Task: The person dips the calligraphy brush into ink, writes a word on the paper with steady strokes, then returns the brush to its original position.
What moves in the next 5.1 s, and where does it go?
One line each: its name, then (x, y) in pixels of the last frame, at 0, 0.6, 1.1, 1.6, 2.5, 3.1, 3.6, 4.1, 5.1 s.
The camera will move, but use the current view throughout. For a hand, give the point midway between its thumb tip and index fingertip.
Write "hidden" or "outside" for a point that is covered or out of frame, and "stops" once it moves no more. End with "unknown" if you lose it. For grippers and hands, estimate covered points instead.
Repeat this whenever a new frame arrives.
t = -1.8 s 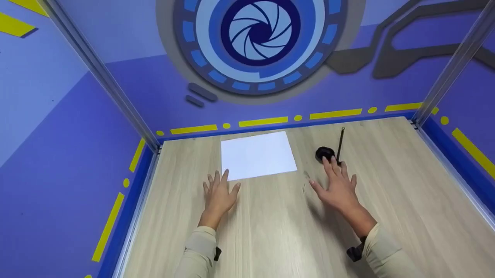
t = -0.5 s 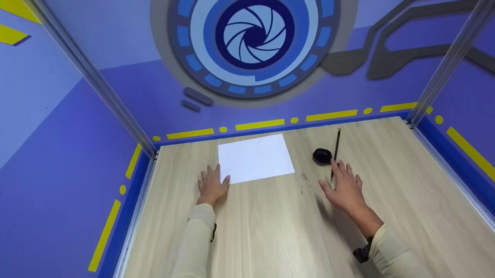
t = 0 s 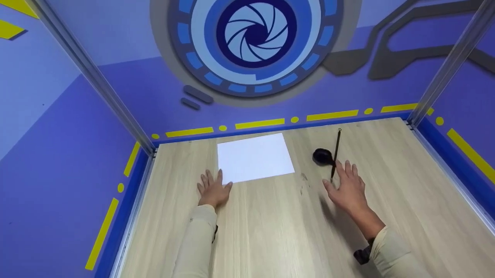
white sheet of paper: (254, 158) (256, 159) (261, 169) stops
left hand: (228, 178) (227, 181) (228, 187) stops
right hand: (334, 173) (335, 173) (342, 175) (347, 171) (347, 155) (340, 157) stops

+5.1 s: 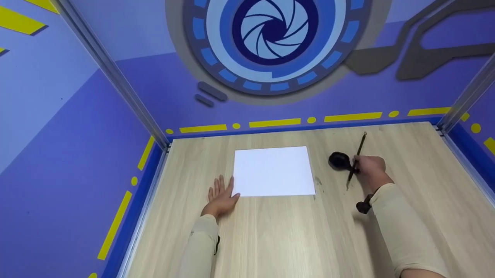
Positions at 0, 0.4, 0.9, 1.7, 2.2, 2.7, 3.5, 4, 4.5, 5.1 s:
dark calligraphy brush: (356, 160) (365, 158) (389, 142) (385, 147) (379, 149) (376, 155) (370, 149) (372, 152) (376, 147) (382, 146)
right hand: (356, 162) (366, 158) (386, 147) (382, 151) (372, 153) (370, 160) (363, 153) (366, 156) (372, 150) (377, 150)

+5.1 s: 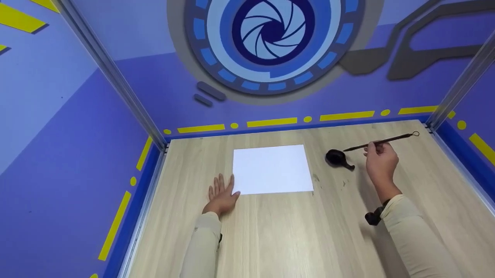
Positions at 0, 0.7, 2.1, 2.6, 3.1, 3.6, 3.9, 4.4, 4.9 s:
white sheet of paper: (271, 169) (271, 169) (274, 173) (276, 175) (278, 175) stops
dark calligraphy brush: (376, 143) (375, 144) (386, 146) (381, 147) (373, 146) (369, 145) (361, 144) (351, 151) (340, 155)
right hand: (371, 146) (371, 147) (380, 148) (374, 150) (366, 149) (360, 148) (354, 148) (345, 154) (335, 158)

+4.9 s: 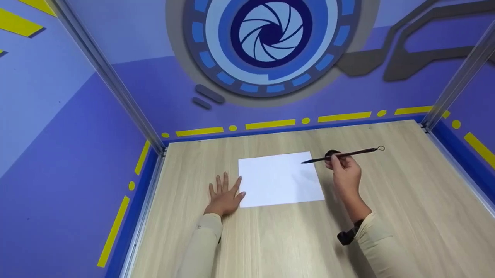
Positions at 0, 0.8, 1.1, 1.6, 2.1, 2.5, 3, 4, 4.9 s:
dark calligraphy brush: (339, 156) (333, 157) (330, 157) (322, 159) (305, 158) (283, 159) (268, 162) stops
right hand: (335, 159) (329, 160) (326, 161) (318, 163) (302, 162) (279, 163) (266, 166) stops

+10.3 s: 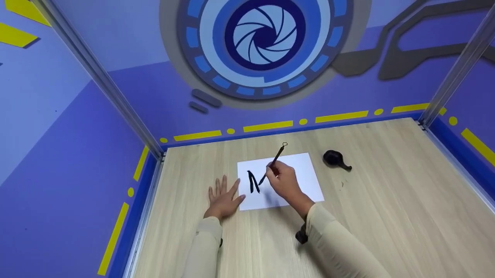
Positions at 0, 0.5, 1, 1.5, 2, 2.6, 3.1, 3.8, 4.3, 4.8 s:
dark calligraphy brush: (271, 165) (273, 164) (276, 165) (274, 166) (273, 167) (271, 167) (271, 166) (272, 167) (276, 164) (284, 164)
right hand: (270, 171) (271, 170) (273, 169) (270, 170) (269, 170) (268, 170) (269, 170) (270, 174) (274, 171) (281, 170)

